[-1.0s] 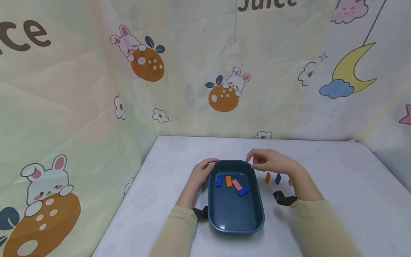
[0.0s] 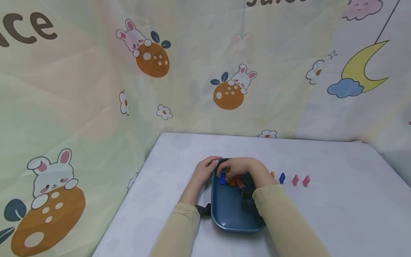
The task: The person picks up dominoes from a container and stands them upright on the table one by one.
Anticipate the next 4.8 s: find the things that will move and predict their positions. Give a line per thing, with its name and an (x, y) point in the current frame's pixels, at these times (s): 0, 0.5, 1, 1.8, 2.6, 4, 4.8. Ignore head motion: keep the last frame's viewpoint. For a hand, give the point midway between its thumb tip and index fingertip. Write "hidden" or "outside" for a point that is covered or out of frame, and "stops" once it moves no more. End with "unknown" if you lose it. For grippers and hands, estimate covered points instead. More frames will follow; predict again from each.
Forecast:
blue domino: (222, 179) (222, 179) (222, 180) (223, 177) (235, 160) (317, 179) (317, 181)
right hand: (222, 179) (223, 181) (223, 182) (225, 179) (237, 163) (319, 180) (320, 183)

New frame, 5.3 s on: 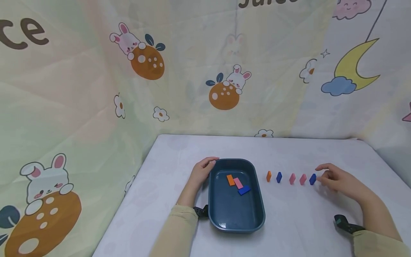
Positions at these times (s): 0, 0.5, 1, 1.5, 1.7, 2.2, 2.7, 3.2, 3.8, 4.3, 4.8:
orange domino: (231, 180) (231, 180) (231, 180) (229, 180) (229, 181) (224, 182) (223, 183) (223, 186) (222, 182) (223, 178) (231, 166)
right hand: (319, 175) (274, 164) (233, 169) (227, 177) (228, 176) (225, 178) (223, 185) (224, 185) (226, 185) (226, 181) (234, 168)

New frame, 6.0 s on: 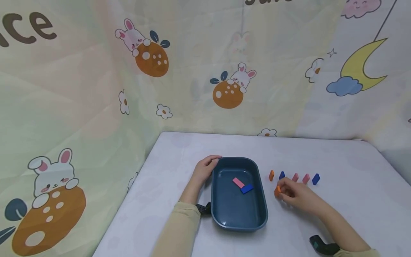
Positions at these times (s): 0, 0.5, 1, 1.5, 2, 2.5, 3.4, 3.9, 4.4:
right hand: (281, 194) (280, 195) (279, 195) (281, 191) (250, 178) (234, 176) (233, 183) (234, 184) (231, 179)

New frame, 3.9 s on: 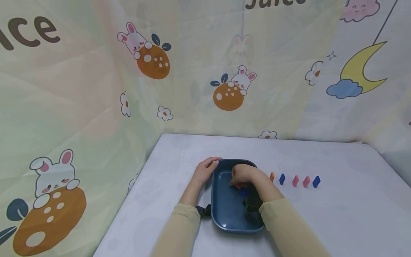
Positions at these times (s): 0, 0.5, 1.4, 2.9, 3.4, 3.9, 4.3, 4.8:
pink domino: (237, 186) (234, 182) (236, 171) (289, 190) stops
right hand: (235, 186) (231, 181) (233, 167) (290, 190) (291, 195) (291, 195) (290, 190) (260, 179)

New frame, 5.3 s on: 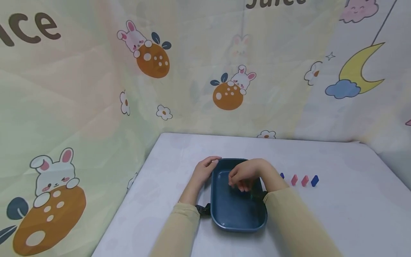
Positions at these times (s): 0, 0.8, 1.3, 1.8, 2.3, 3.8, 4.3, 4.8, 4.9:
blue domino: (239, 187) (227, 182) (225, 181) (224, 182) (224, 178) (284, 173) (301, 187) (300, 193) (300, 193)
right hand: (233, 188) (224, 176) (225, 181) (225, 183) (225, 178) (288, 173) (305, 187) (303, 193) (303, 194)

